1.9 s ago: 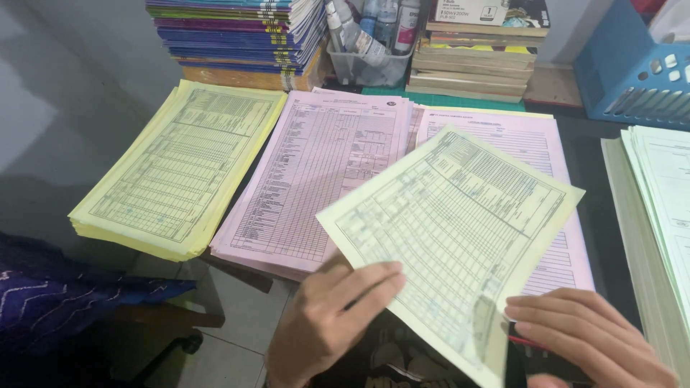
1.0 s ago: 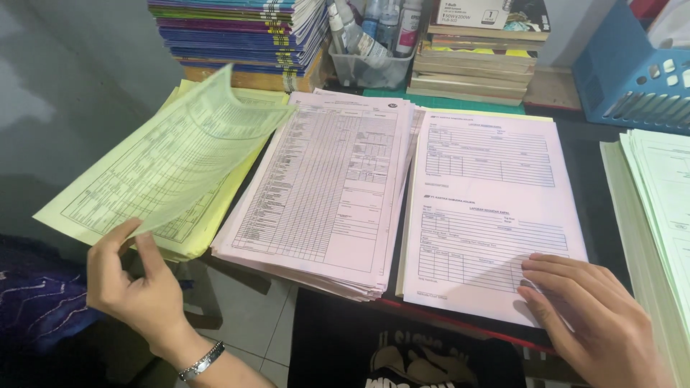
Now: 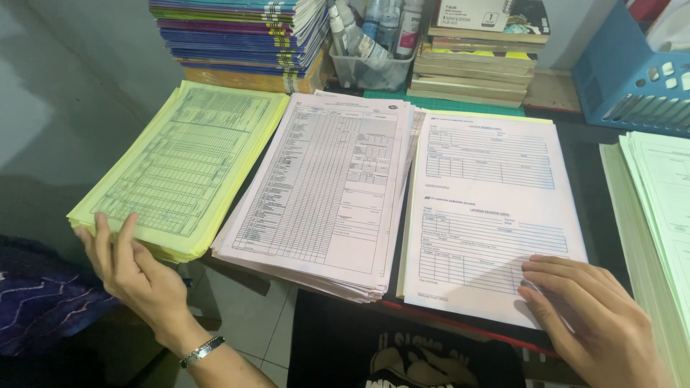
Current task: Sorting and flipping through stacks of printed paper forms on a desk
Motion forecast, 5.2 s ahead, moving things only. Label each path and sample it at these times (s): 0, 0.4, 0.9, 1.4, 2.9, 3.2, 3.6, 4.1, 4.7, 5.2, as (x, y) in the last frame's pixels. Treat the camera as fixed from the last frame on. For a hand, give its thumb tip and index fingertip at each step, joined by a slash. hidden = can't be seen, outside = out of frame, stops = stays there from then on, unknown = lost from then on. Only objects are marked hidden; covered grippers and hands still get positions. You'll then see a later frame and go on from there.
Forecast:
pink two-section form: (493, 208) (493, 208) (497, 201) (499, 210) (322, 184) stops
left hand: (131, 245)/(136, 214) (156, 230)/(165, 215) (154, 231)/(162, 218) (178, 230)/(168, 211) (272, 262)/(280, 238) (286, 273)/(289, 247) (309, 286)/(302, 242) (313, 288)/(304, 245) (283, 233)/(271, 205) (269, 223)/(267, 207)
right hand: (524, 298)/(524, 281) (529, 336)/(519, 290) (564, 320)/(547, 298) (552, 324)/(554, 304) (524, 295)/(519, 277) stops

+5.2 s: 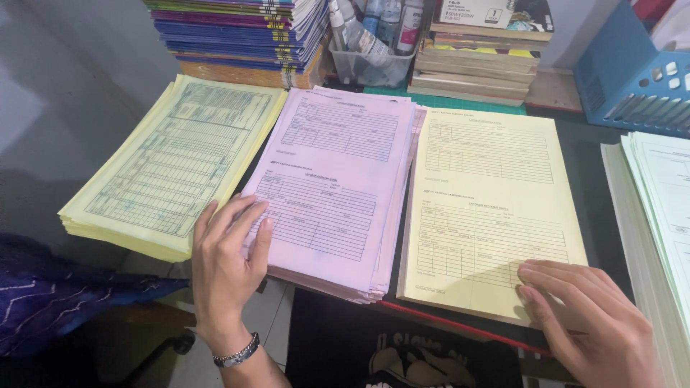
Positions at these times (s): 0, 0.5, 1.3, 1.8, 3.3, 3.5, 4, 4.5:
left hand: (269, 221)/(267, 204) (267, 224)/(265, 208) (265, 220)/(267, 212) (261, 219)/(266, 212) (307, 221)/(311, 225) (327, 230)/(320, 218) (474, 312)/(488, 294) (494, 292)/(492, 293)
right hand: (527, 292)/(520, 280) (526, 291)/(521, 279) (526, 292)/(520, 278) (525, 291)/(520, 277) (502, 307)/(503, 271) (517, 298)/(507, 272) (532, 300)/(522, 282) (526, 319)/(515, 295)

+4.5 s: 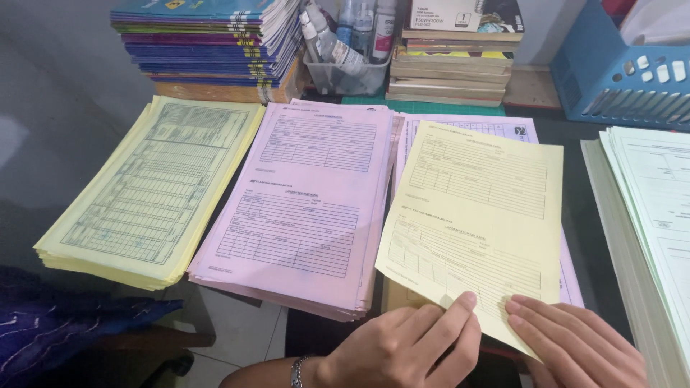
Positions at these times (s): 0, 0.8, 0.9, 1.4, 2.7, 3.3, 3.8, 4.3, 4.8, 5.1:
yellow two-section form: (478, 226) (428, 223) (390, 218) (143, 178) (151, 180) (151, 184) stops
pink form with landscape table: (496, 127) (496, 127) (496, 127) (496, 127) (496, 127) (496, 127) (472, 212) (473, 215) stops
left hand: (476, 321)/(473, 324) (393, 276)/(392, 275) (353, 274)/(349, 266) (104, 252)/(93, 251) (113, 260)/(133, 243) (123, 268)/(139, 239) (125, 268)/(140, 241) (126, 266)/(138, 243) (116, 270)/(134, 248) (281, 299)/(289, 279)
right hand: (513, 343)/(501, 318) (493, 329)/(499, 307) (493, 327)/(498, 306) (496, 321)/(498, 304) (496, 324)/(497, 304) (493, 336)/(495, 305) (507, 325)/(499, 307) (519, 325)/(509, 314) (526, 327)/(518, 302) (525, 328)/(522, 300)

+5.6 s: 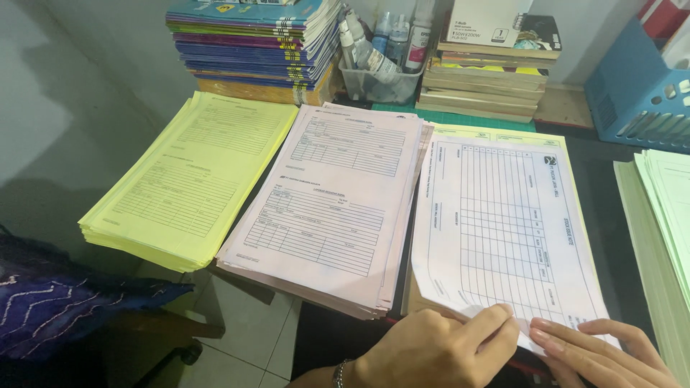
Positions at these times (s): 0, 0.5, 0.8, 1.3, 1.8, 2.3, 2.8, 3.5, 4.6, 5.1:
pink form with landscape table: (502, 232) (463, 239) (338, 205) (323, 190) (339, 197) stops
yellow four-panel form: (501, 135) (501, 135) (501, 135) (501, 135) (501, 135) (501, 135) (501, 135) (504, 222) stops
left hand: (506, 354)/(515, 330) (404, 289)/(405, 275) (292, 257)/(293, 245) (272, 239)/(278, 233) (275, 276)/(299, 247) (329, 308)/(321, 255) (337, 302)/(326, 254) (337, 302)/(328, 253) (471, 348)/(483, 324) (529, 336)/(527, 312)
right hand: (540, 368)/(538, 335) (522, 345)/(529, 323) (524, 341)/(528, 316) (525, 342)/(525, 314) (527, 341)/(526, 319) (513, 352)/(518, 324) (516, 348)/(517, 320) (543, 349)/(533, 321) (552, 332)/(558, 308) (535, 365)/(536, 328)

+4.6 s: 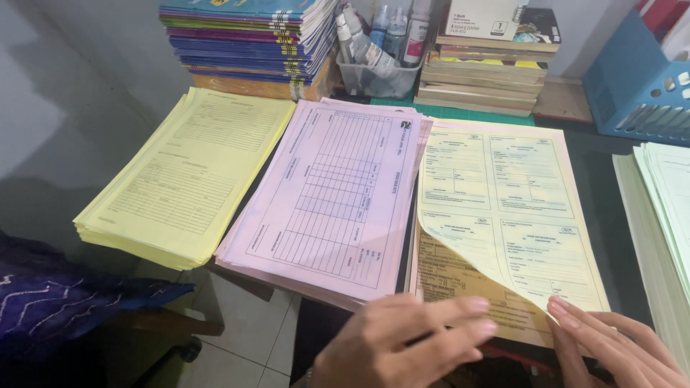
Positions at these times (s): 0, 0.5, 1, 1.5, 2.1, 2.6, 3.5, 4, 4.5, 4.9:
yellow four-panel form: (499, 219) (500, 217) (423, 223) (215, 179) (191, 170) stops
pink densely printed form: (453, 286) (453, 286) (453, 286) (453, 286) (453, 286) (453, 286) (453, 286) (453, 286) (453, 286) (501, 218)
left hand: (471, 343)/(483, 319) (529, 330)/(527, 307) (364, 284)/(366, 271) (168, 240)/(169, 240) (144, 244)/(150, 231) (149, 252)/(164, 227) (162, 247)/(173, 224) (181, 251)/(188, 228) (206, 247)/(199, 227) (209, 248)/(200, 228)
right hand: (551, 326)/(558, 302) (535, 359)/(535, 322) (531, 331)/(535, 311) (528, 323)/(527, 314) (527, 324)/(527, 313) (526, 324)/(525, 312) (529, 322)/(526, 312) (526, 322)/(524, 311) (523, 323)/(521, 311) (526, 330)/(516, 311)

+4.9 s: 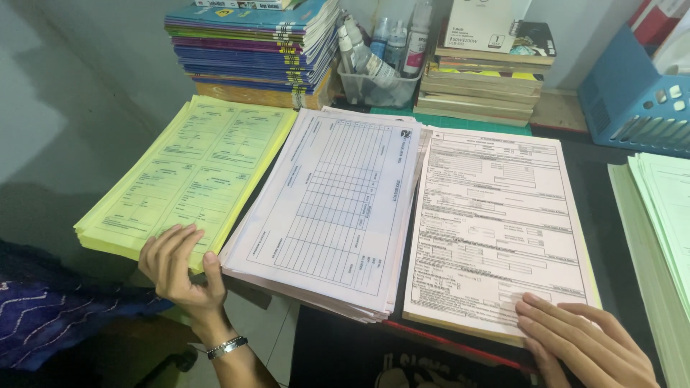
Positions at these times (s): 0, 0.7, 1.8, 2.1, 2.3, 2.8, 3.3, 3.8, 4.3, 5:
pink densely printed form: (497, 225) (503, 222) (399, 218) (339, 199) (327, 199) (320, 196) (339, 192) stops
left hand: (210, 254)/(201, 234) (213, 265)/(209, 235) (367, 282)/(363, 269) (289, 254)/(291, 245) (277, 257)/(284, 244) (282, 275)/(291, 262) (285, 275)/(292, 260) (302, 285)/(299, 265) (304, 285)/(299, 266) (495, 336)/(514, 315)
right hand: (523, 338)/(513, 318) (567, 331)/(551, 313) (527, 349)/(534, 327) (529, 338)/(530, 326) (528, 339)/(529, 326) (529, 337)/(532, 324) (539, 339)/(541, 325) (531, 333)/(532, 324) (536, 331)/(524, 316) (547, 350)/(540, 331)

